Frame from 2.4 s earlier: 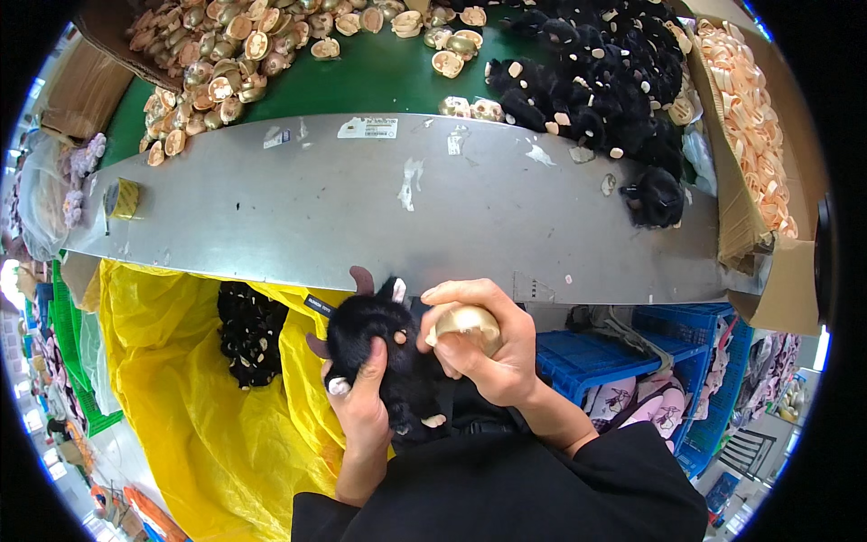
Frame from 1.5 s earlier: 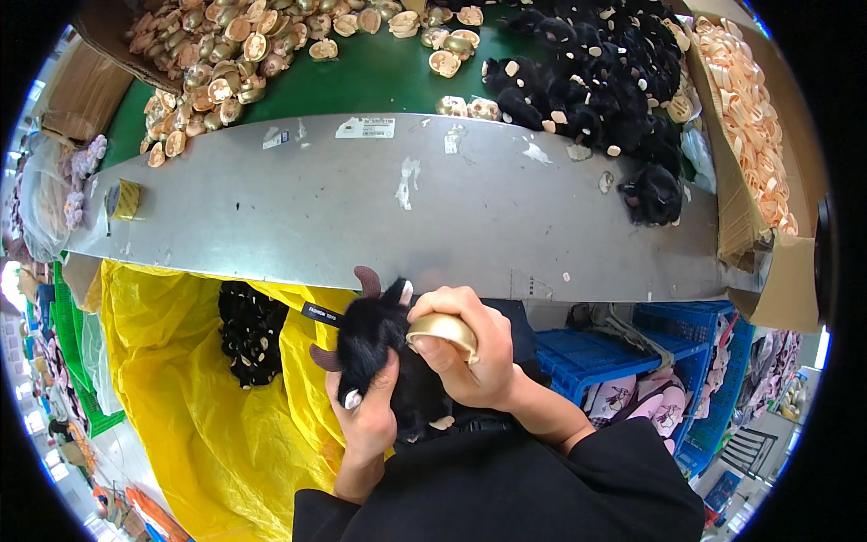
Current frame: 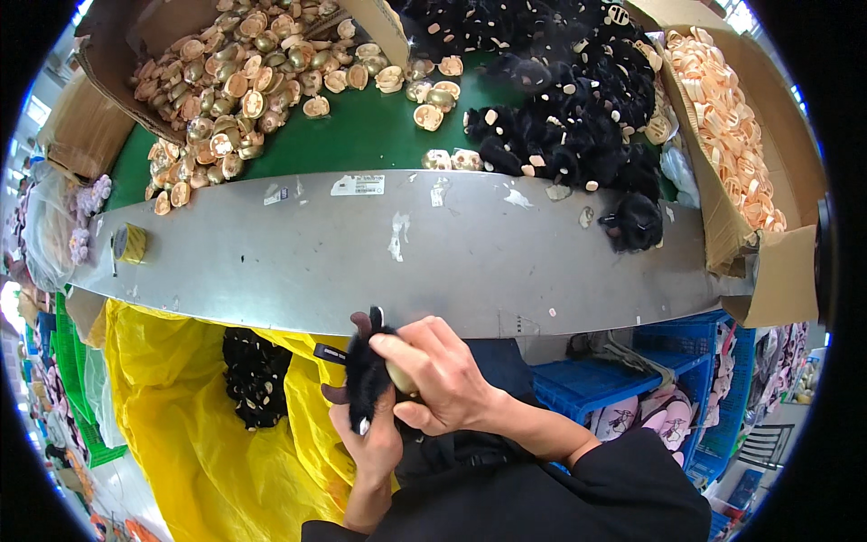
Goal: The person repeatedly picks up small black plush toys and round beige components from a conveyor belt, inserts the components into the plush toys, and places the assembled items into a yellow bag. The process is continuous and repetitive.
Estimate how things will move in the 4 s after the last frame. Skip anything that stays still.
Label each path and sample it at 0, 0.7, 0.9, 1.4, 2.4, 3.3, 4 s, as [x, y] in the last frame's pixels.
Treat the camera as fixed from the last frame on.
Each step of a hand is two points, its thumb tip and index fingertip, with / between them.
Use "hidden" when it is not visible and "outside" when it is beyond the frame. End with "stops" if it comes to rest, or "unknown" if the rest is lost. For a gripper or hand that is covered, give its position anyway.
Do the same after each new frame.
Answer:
black horned plush toy: [370, 369] [394, 383] [400, 382] [399, 380] [382, 370] [416, 337] [356, 424]
gold domed doll face shell: [402, 374] [443, 359] [443, 352] [448, 362] [426, 364] [446, 318] [390, 415]
left hand: [385, 387]/[380, 371] [379, 398]/[390, 350] [398, 403]/[402, 357] [422, 391]/[396, 369] [400, 374]/[388, 358] [416, 343]/[409, 329] [373, 436]/[361, 420]
right hand: [383, 391]/[382, 345] [415, 391]/[419, 353] [415, 380]/[418, 345] [436, 377]/[422, 346] [415, 381]/[410, 341] [426, 318]/[435, 283] [406, 437]/[391, 368]

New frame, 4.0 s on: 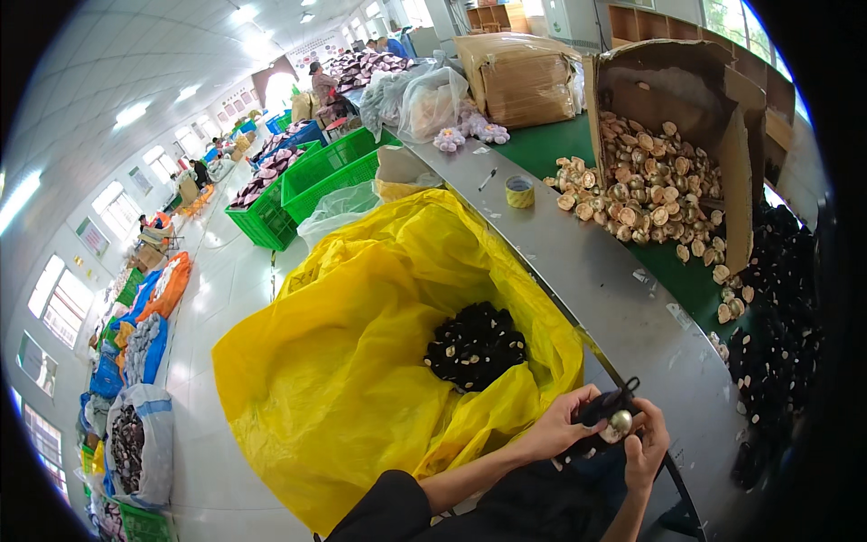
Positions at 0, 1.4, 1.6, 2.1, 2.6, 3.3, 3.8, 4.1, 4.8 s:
black horned plush toy: [599, 412] [616, 399] [624, 402] [631, 405] [635, 412] [620, 404] [601, 397] stops
gold domed doll face shell: [618, 424] [609, 408] [619, 411] hidden hidden hidden hidden hidden hidden
left hand: [608, 422]/[603, 413] [614, 394]/[618, 388] [621, 397]/[622, 393] [652, 396]/[635, 394] [649, 402]/[634, 400] [623, 369]/[621, 393] [597, 366]/[602, 385] [605, 371]/[606, 388] [598, 385]/[598, 381]
right hand: [629, 433]/[635, 406] [597, 415]/[622, 406] [609, 416]/[633, 402] [615, 434]/[629, 423] [618, 429]/[641, 416] [597, 434]/[610, 427] [590, 434]/[600, 414] [599, 419]/[621, 392] [598, 407]/[616, 392]

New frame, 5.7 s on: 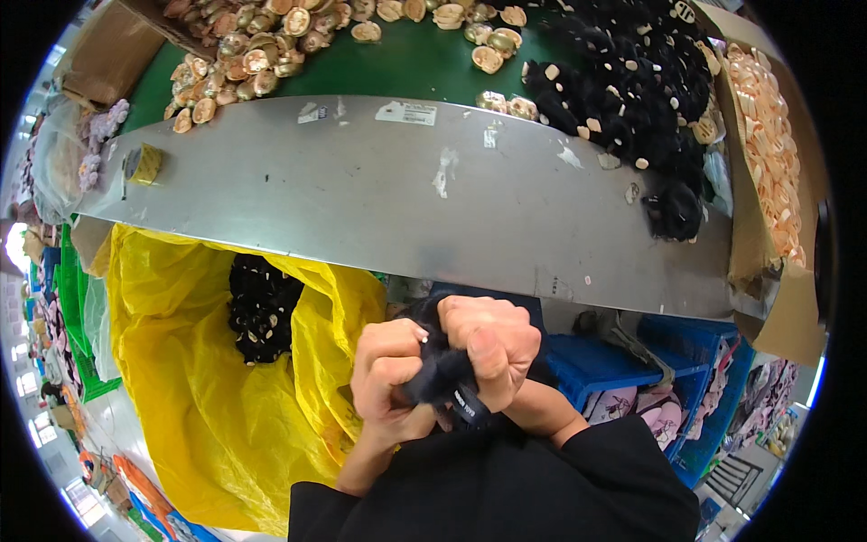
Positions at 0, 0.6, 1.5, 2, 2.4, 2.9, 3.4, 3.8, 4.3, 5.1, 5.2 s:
black horned plush toy: [436, 366] [438, 326] [408, 344] [333, 375] [447, 324] [473, 349] [492, 330] [529, 339] [500, 284] [469, 272] [465, 267]
left hand: [462, 379]/[431, 364] [449, 354]/[428, 352] [415, 364]/[384, 364] [369, 390]/[311, 372] [448, 338]/[428, 329] [465, 392]/[436, 304] [519, 329]/[501, 291] [542, 349]/[532, 317] [503, 288]/[481, 271] [463, 294]/[429, 273] [470, 278]/[440, 255]
right hand: [466, 332]/[477, 353] [468, 263]/[481, 315] [420, 348]/[430, 341] [370, 414]/[368, 397] [483, 339]/[484, 315] [475, 366]/[494, 318] [495, 348]/[512, 316] [540, 361]/[541, 331] [709, 146]/[719, 143] [699, 147]/[704, 149] [694, 145]/[693, 147]

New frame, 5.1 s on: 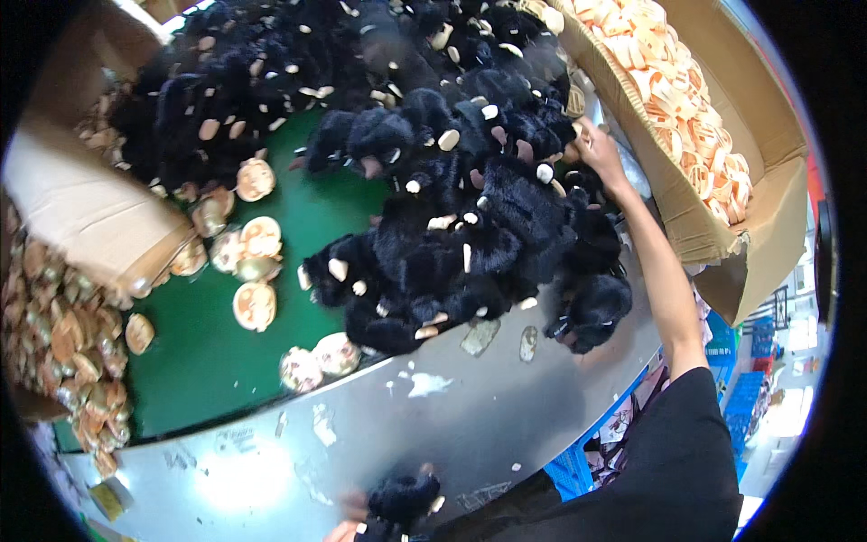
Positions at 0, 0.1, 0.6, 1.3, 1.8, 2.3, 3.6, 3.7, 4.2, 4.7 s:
black horned plush toy: [397, 504] [389, 516] outside outside outside outside outside outside outside outside
round beige slotted plastic cap: hidden hidden hidden hidden [571, 138] [522, 527] outside outside outside outside
left hand: [404, 531]/[366, 527] [400, 525]/[362, 518] outside outside outside outside outside outside outside outside
right hand: [567, 132]/[572, 126] [563, 144]/[560, 141] [574, 154]/[591, 149] [567, 141]/[563, 135] [565, 141]/[567, 134] [529, 540]/[517, 515] outside outside outside outside

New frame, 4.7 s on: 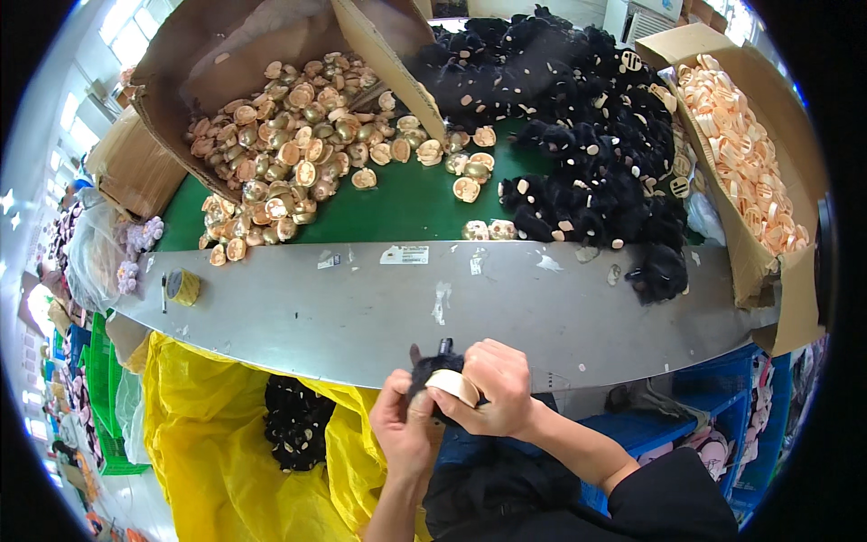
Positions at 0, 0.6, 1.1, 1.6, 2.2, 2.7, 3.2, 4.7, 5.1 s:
black horned plush toy: [433, 375] [428, 395] [390, 408] hidden hidden hidden hidden hidden hidden
gold domed doll face shell: [466, 190] [466, 190] [466, 190] [466, 190] [509, 184] hidden hidden hidden hidden
black horned plush toy: [528, 195] [528, 195] [528, 195] hidden hidden [528, 198] [531, 241] [409, 440] [414, 448]
left hand: [428, 388]/[423, 394] [443, 402]/[435, 407] [390, 420]/[383, 426] [283, 449]/[273, 439] [393, 386]/[390, 404] [373, 369]/[384, 370] [419, 416]/[397, 393] [392, 449]/[395, 404] [388, 453]/[398, 417]
right hand: [433, 391]/[478, 390] [442, 376]/[430, 374] [381, 372]/[388, 368] [482, 209]/[487, 202] [513, 169]/[508, 166] [531, 221]/[548, 213] [540, 227]/[543, 237] [425, 426]/[426, 425] [432, 428]/[427, 427]

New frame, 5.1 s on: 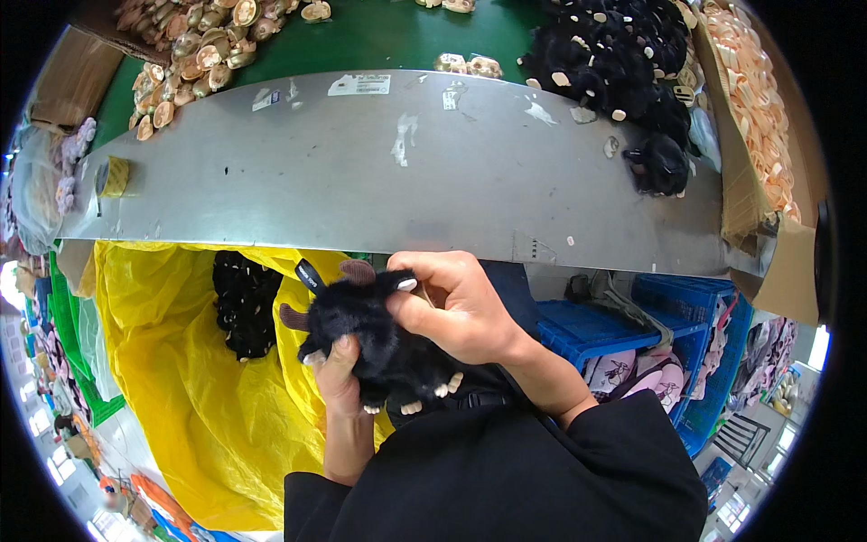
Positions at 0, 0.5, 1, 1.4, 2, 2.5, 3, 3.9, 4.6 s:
gold domed doll face shell: hidden hidden hidden hidden hidden hidden [435, 298] [416, 309] [358, 306]
black horned plush toy: [368, 332] [364, 329] [359, 317] [357, 316] [362, 331] [367, 356] [321, 358] [344, 331] [321, 318]
left hand: [337, 340]/[348, 288] [304, 325]/[332, 287] [301, 307]/[332, 273] [361, 319]/[340, 275] [345, 345]/[361, 284] [371, 373]/[365, 295] [355, 353]/[307, 297] [336, 321]/[325, 291] [338, 331]/[324, 305]
right hand: [390, 303]/[383, 303] [383, 297]/[380, 301] [377, 283]/[370, 294] [370, 287]/[370, 295] [367, 308]/[370, 309] [371, 310]/[378, 313] [425, 253]/[404, 271] [389, 317]/[394, 281] [348, 343]/[328, 290]

